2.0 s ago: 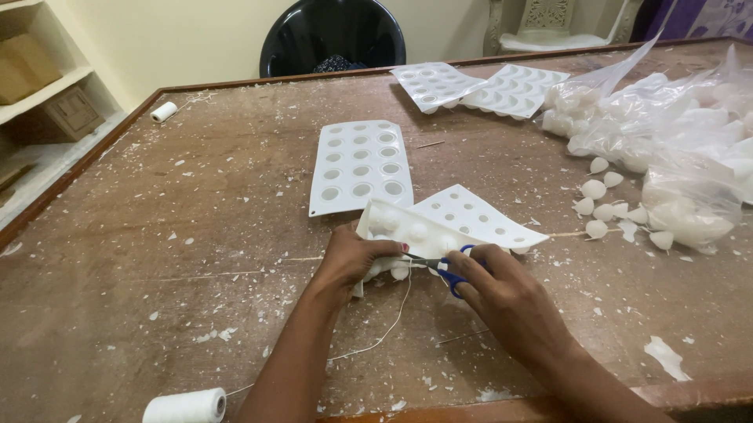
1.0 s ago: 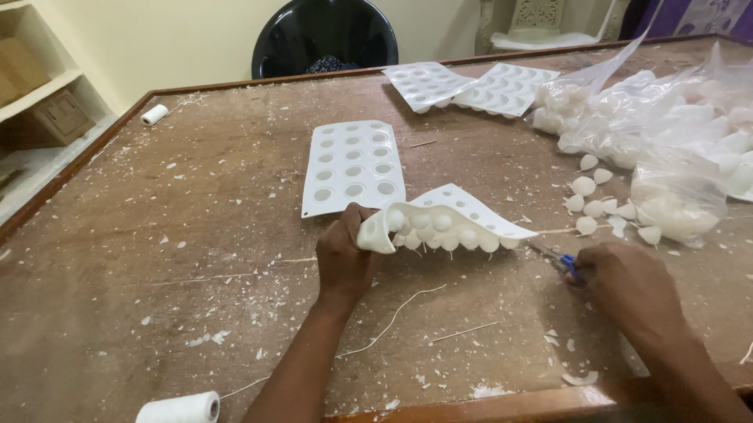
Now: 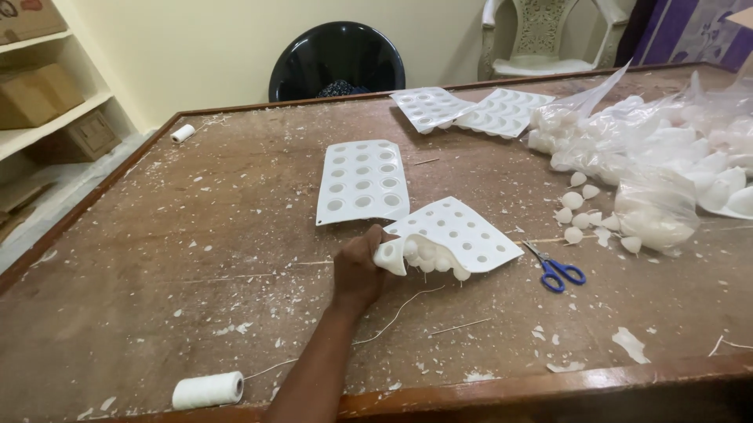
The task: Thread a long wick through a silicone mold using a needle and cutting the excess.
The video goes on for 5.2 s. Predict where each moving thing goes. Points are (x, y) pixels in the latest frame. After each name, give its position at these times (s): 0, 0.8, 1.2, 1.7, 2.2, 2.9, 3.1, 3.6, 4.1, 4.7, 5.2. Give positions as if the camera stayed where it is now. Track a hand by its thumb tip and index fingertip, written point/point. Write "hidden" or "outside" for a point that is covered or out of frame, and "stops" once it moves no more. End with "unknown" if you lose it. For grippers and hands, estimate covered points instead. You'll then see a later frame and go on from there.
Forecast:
white silicone mold with small cavities: (442, 241) (426, 248) (408, 247) (419, 247) stops
long metal needle: (461, 325) (451, 279) (446, 259) (470, 236) (475, 230) (484, 230) (480, 235) (485, 231) (476, 250) (465, 273) (479, 255)
white wick string: (376, 336) (376, 336) (376, 336) (376, 336) (376, 336) (376, 336) (376, 336) (392, 325) (395, 321) (400, 318) (405, 316)
left hand: (402, 249)/(386, 243) (371, 252)/(364, 245) (343, 281)/(359, 266) (428, 308)/(432, 302) (432, 281)/(425, 274) (421, 299)/(414, 292) (434, 316)/(425, 308) (466, 325)/(443, 306) (451, 296)/(441, 297) (453, 283)/(446, 284) (457, 283)/(453, 275)
right hand: outside/(422, 396) (483, 310)/(487, 313) (465, 271)/(467, 273) (471, 254)/(467, 262) (479, 250)/(476, 259) (489, 253)/(479, 256) (489, 255)/(482, 257) (489, 255)/(481, 255) (479, 270)/(470, 257) (468, 271)/(465, 271) (466, 275)/(459, 273)

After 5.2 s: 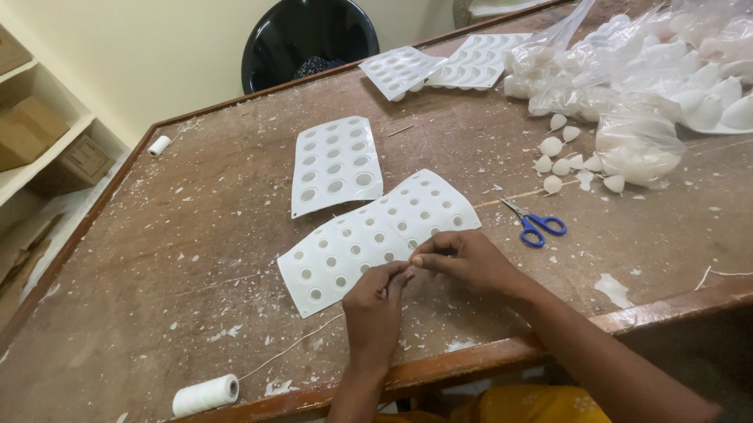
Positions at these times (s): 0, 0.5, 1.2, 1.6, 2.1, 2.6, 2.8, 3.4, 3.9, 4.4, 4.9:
long metal needle: (428, 240) (440, 218) (429, 245) (426, 248) (424, 248) (424, 247) (424, 247) (425, 247) (422, 254) (413, 263) (401, 245)
white wick string: (312, 334) (315, 330) (313, 328) (310, 326) (307, 328) (307, 329) (307, 330) (305, 331) (304, 334) (301, 338) (290, 349)
left hand: (408, 272)/(404, 264) (406, 264)/(403, 255) (391, 259)/(395, 259) (389, 258)/(393, 259) (389, 258)/(391, 258) (390, 258)/(394, 257) (389, 258)/(394, 258) (389, 257)/(388, 254) (371, 260)/(374, 261) (366, 262)/(374, 263) (364, 274)/(368, 275)
right hand: (420, 261)/(416, 259) (433, 238)/(428, 238) (415, 250)/(409, 248) (413, 254)/(405, 251) (410, 254)/(403, 253) (410, 252)/(402, 252) (410, 252)/(403, 252) (409, 253)/(403, 252) (406, 263)/(403, 261) (406, 256)/(401, 253) (390, 258)/(388, 251)

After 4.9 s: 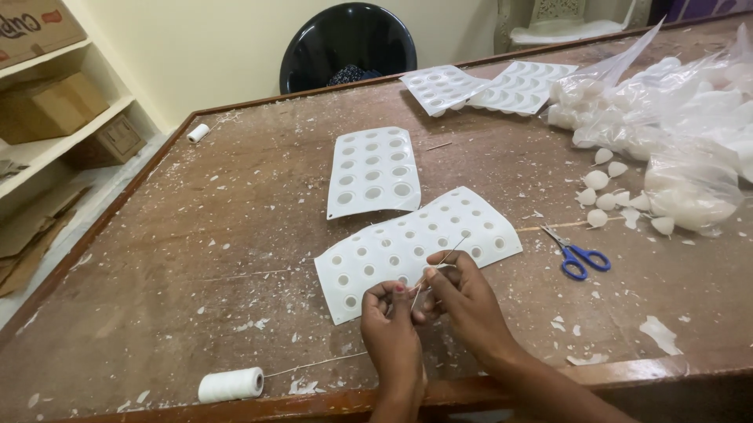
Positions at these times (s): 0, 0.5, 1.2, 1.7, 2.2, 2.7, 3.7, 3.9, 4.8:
long metal needle: (442, 261) (420, 272) (433, 267) (456, 261) (467, 261) (465, 260) (405, 302) (405, 303) (414, 269)
white wick string: (341, 357) (380, 355) (379, 353) (390, 354) (401, 330) (425, 315) (371, 348) (371, 349) (395, 340)
left hand: (400, 286)/(403, 287) (335, 310)/(342, 298) (329, 317)/(364, 273) (372, 330)/(394, 290) (388, 330)/(410, 298) (420, 309)/(420, 290) (387, 253)/(388, 250) (389, 254)/(390, 251) (406, 283)/(409, 276)
right hand: (431, 272)/(427, 266) (414, 290)/(412, 270) (426, 290)/(423, 271) (442, 281)/(441, 266) (454, 278)/(456, 264) (453, 277)/(453, 263) (410, 320)/(400, 313) (411, 319)/(401, 312) (427, 288)/(441, 272)

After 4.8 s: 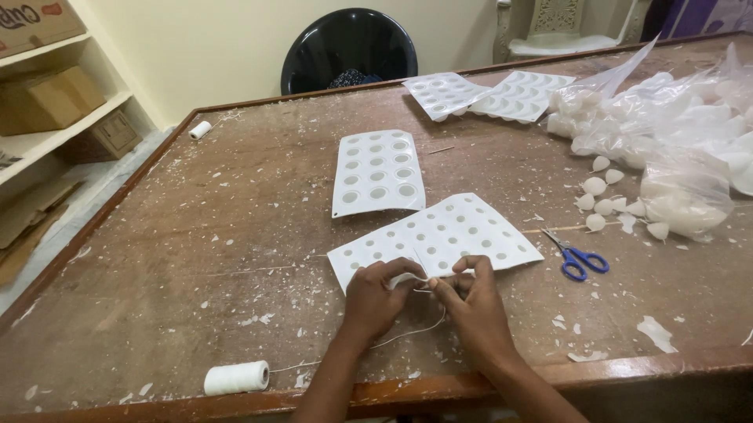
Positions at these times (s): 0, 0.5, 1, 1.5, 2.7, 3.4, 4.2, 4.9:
blue-handled scissors: (572, 257) (572, 257) (572, 257) (572, 257) (494, 238) (450, 249) (461, 245) (468, 334)
long metal needle: (421, 266) (431, 260) (469, 261) (520, 247) hidden hidden hidden (535, 295)
white wick string: (402, 335) (401, 337) (398, 327) (414, 299) (313, 360) stops
left hand: (414, 280)/(417, 273) (409, 290)/(423, 285) (415, 291)/(420, 283) (411, 289)/(421, 277) (408, 267)/(390, 281) (414, 310)/(402, 311) (408, 334)/(402, 333) (407, 323)/(399, 312)
right hand: (434, 284)/(448, 270) (438, 291)/(428, 276) (465, 263)/(464, 268) (523, 259)/(524, 264) (506, 245)/(494, 254) (455, 266)/(449, 270) (467, 261)/(459, 261) (478, 341)/(470, 328)

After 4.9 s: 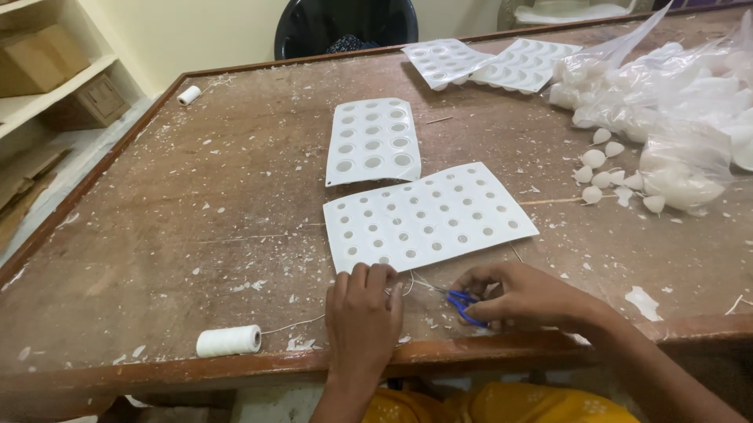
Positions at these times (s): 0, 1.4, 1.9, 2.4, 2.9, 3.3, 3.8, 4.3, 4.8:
blue-handled scissors: (455, 298) (438, 243) (446, 272) (434, 262) (432, 264) (440, 266) (573, 238) stops
white wick string: (305, 322) (291, 326) (291, 326) (402, 254) (400, 255) (403, 257) (396, 281) (396, 281) (311, 323)
left hand: (397, 289)/(389, 278) (380, 250)/(376, 256) (392, 260)/(377, 248) (399, 268)/(395, 263) (395, 270)/(391, 267) (398, 275)/(392, 271) (381, 261)/(388, 241) (379, 254)/(378, 252) (418, 304)/(420, 303)
right hand: (465, 306)/(458, 294) (446, 241)/(431, 260) (453, 264)/(443, 289) (443, 254)/(432, 280) (439, 262)/(433, 281) (444, 269)/(441, 282) (581, 250)/(584, 249) (532, 279)/(535, 276) (518, 278)/(527, 297)

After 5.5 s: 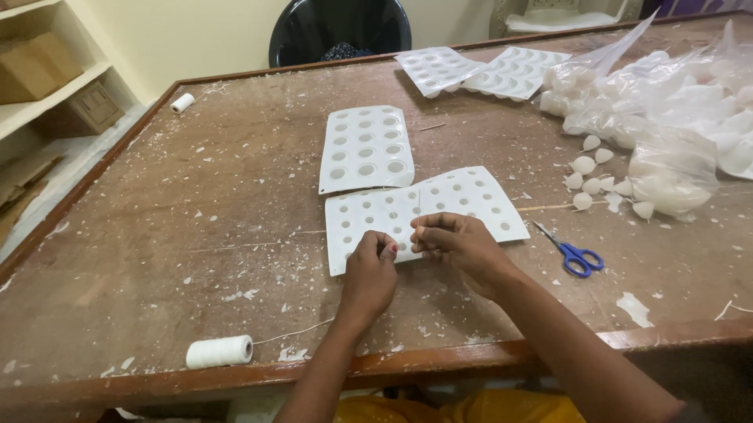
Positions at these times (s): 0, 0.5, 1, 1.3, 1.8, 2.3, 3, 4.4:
long metal needle: (419, 216) (415, 209) (411, 213) (409, 215) stops
white wick string: (305, 330) (309, 317) stops
left hand: (392, 243)/(390, 246) (400, 249)/(396, 251) (398, 249)/(394, 250) (400, 251)/(397, 252) (400, 251)/(398, 250) (399, 252)/(398, 252) (399, 252)/(398, 249) (404, 264)/(401, 265)

